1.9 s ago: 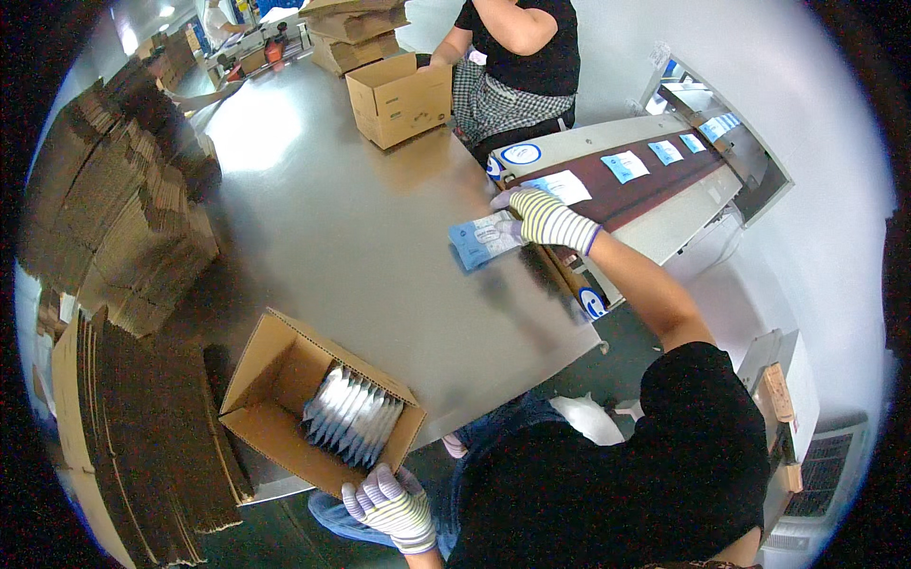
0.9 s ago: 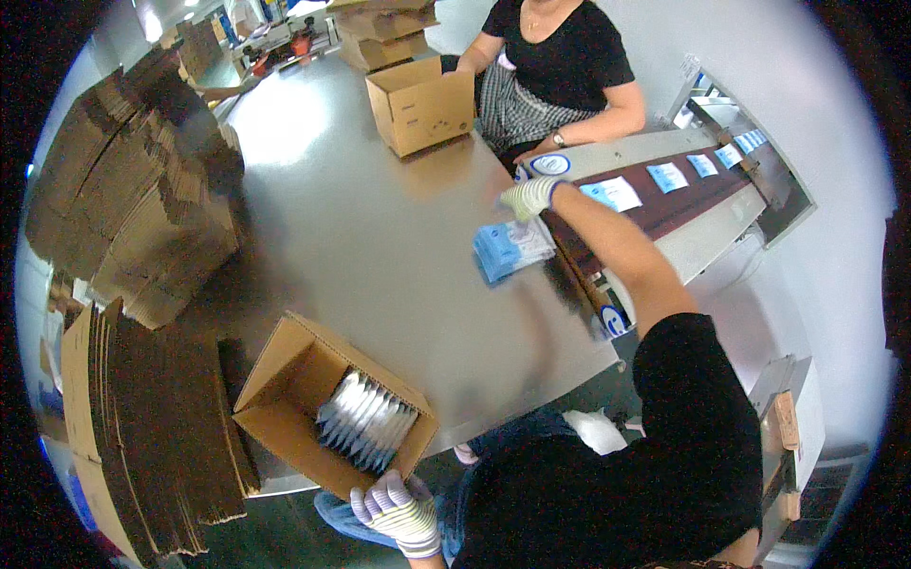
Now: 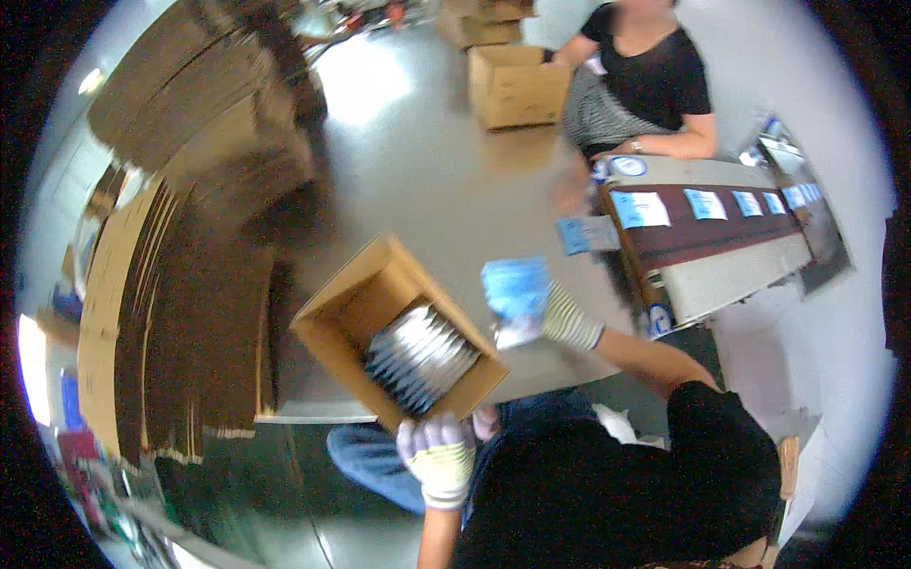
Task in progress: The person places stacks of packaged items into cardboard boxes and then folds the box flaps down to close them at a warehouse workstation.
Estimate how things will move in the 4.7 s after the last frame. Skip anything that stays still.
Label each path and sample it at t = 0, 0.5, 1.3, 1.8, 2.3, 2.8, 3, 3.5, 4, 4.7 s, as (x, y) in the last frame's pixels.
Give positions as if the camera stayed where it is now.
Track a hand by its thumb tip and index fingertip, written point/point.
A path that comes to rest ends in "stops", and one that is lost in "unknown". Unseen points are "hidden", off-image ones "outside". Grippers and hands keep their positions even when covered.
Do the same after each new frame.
brown cardboard box: (399, 336) (398, 336) outside hidden hidden hidden hidden hidden hidden hidden
brown cardboard box: (111, 306) (111, 306) (111, 306) (82, 333) (235, 317) (508, 344) (488, 351) (450, 363) (444, 363) (405, 361)
stack of blue and white packets: (517, 299) (368, 312) hidden hidden hidden hidden hidden hidden hidden hidden
left hand: (453, 423)/(452, 418) (472, 420)/(467, 412) (323, 420)/(304, 401) (118, 460)/(97, 455) outside (372, 509)/(388, 479) (349, 477)/(337, 466) (393, 461)/(354, 426) (413, 400)/(418, 372) (393, 417)/(381, 402)
right hand: (511, 323)/(504, 307) (397, 316)/(355, 278) (338, 173)/(331, 124) (451, 348)/(433, 316) (465, 260)/(474, 200) (590, 194)/(579, 173) (545, 235)/(553, 174) (475, 333)/(467, 244) (458, 311)/(466, 278) (520, 265)/(504, 241)

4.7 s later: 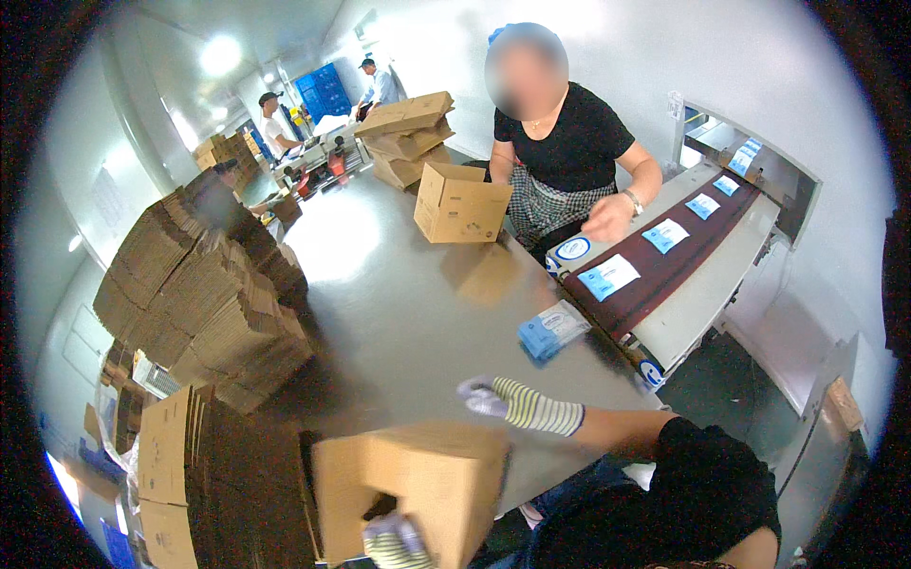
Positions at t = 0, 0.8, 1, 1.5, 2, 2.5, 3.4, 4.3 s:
brown cardboard box: (410, 491) (421, 488) (414, 491) (430, 489) stops
left hand: (405, 524)/(396, 518) (428, 534)/(415, 531) (364, 566)/(338, 559) (451, 542)/(443, 541) (445, 544)/(440, 538) (443, 546)/(438, 539) (443, 547)/(438, 538) (457, 537)/(439, 533)
right hand: (472, 409)/(460, 393) (443, 520)/(429, 489) (457, 524)/(444, 494) (447, 467)/(448, 465) (441, 466)/(441, 465) (439, 467)/(440, 466) (441, 467)/(442, 467) (440, 459)/(442, 462)

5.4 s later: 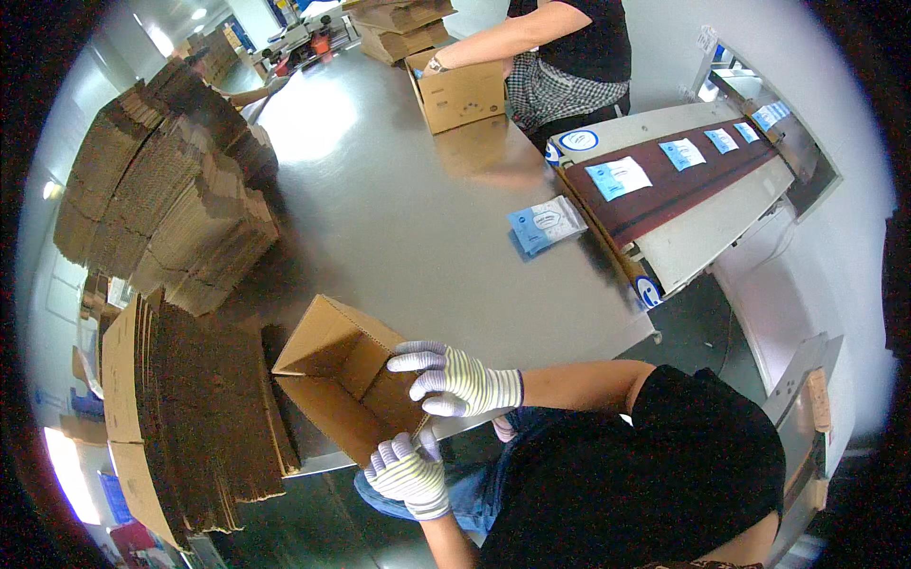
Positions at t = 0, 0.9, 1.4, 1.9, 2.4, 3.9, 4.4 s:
brown cardboard box: (356, 384) (371, 373) (368, 374) (366, 373) (372, 381) (498, 393) (636, 338)
stack of blue and white packets: (547, 225) (547, 225) (547, 225) (528, 271) (382, 379) (815, 301) (815, 301)
stack of blue and white packets: hidden hidden hidden hidden (565, 227) (565, 227) (615, 225)
left hand: (424, 428)/(407, 441) (417, 431)/(406, 445) (411, 435)/(400, 445) (415, 432)/(401, 443) (454, 434)/(439, 448) (592, 445)/(584, 452) (704, 396)/(706, 394)
right hand: (425, 406)/(419, 395) (473, 293)/(468, 277) (558, 183)/(545, 176) (548, 285)/(537, 252) (446, 413)/(394, 392) (641, 212)/(632, 195) (673, 197)/(659, 188)

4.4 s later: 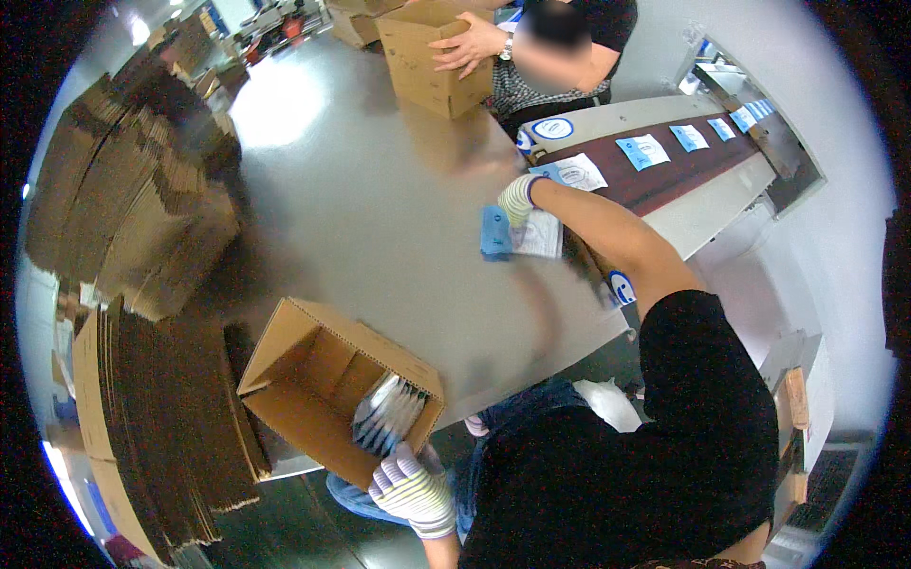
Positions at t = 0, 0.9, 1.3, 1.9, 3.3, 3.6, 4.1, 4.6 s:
brown cardboard box: (342, 391) hidden hidden hidden hidden hidden hidden outside
stack of blue and white packets: (520, 233) (494, 370) (599, 353) (599, 353) (599, 353) (599, 353) (599, 353) hidden
stack of blue and white packets: hidden (608, 188) (608, 188) (608, 188) (616, 247) (540, 368) (575, 288) hidden
left hand: (418, 445)/(401, 445) (631, 438)/(622, 438) (652, 431)/(650, 427) (649, 430)/(645, 422) (638, 424)/(635, 421) (641, 429)/(637, 427) (633, 425)/(643, 403) (472, 553)/(450, 560)
right hand: (526, 232)/(519, 220) (565, 415)/(521, 399) (716, 254)/(699, 203) (688, 137)/(681, 122) (648, 273)/(630, 214) (614, 369)/(548, 322) (650, 416)/(633, 394) (417, 220)/(387, 158)

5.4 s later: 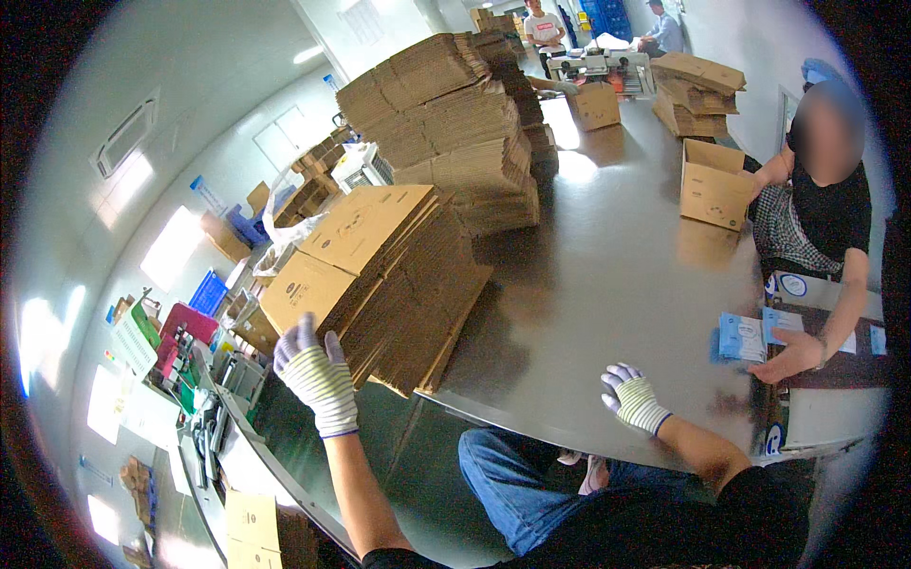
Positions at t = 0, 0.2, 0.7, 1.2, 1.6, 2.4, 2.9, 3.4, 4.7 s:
brown cardboard box: (339, 256) (338, 257) (560, 326) (615, 383) (605, 372) (580, 375) (533, 333) (569, 385) (572, 372)
left hand: (320, 336)/(307, 323) (319, 347)/(305, 332) (528, 438)/(524, 428) (516, 404)/(516, 410) (494, 391)/(490, 389) (571, 385)/(576, 363) (481, 374)/(485, 355) (530, 428)/(541, 416) (569, 441)/(557, 433)
right hand: (606, 400)/(606, 378) (606, 404)/(607, 383) (683, 303)/(691, 275) (695, 305)/(703, 285) (672, 328)/(683, 276) (620, 347)/(630, 316) (642, 346)/(657, 310) (569, 410)/(585, 381) (601, 346)/(595, 336)

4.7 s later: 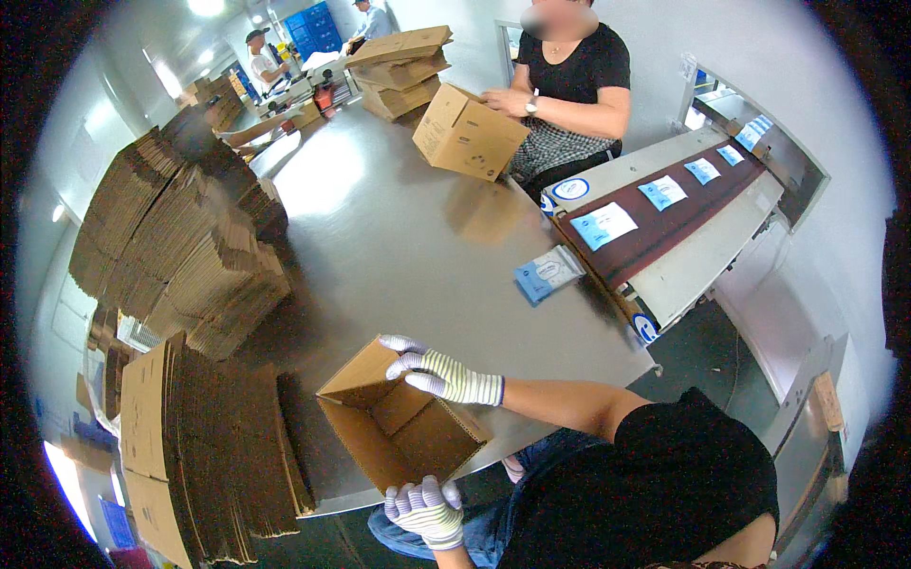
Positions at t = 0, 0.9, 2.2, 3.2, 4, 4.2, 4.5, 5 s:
stack of blue and white packets: hidden hidden (547, 273) (547, 273) (547, 273) (547, 273) (544, 269) (518, 361)
right hand: (406, 384)/(394, 380) (405, 385)/(393, 381) (406, 386)/(392, 381) (403, 387)/(391, 382) (461, 348)/(451, 323) (510, 268)/(508, 257) (550, 252)/(544, 243) (549, 371)/(532, 337)

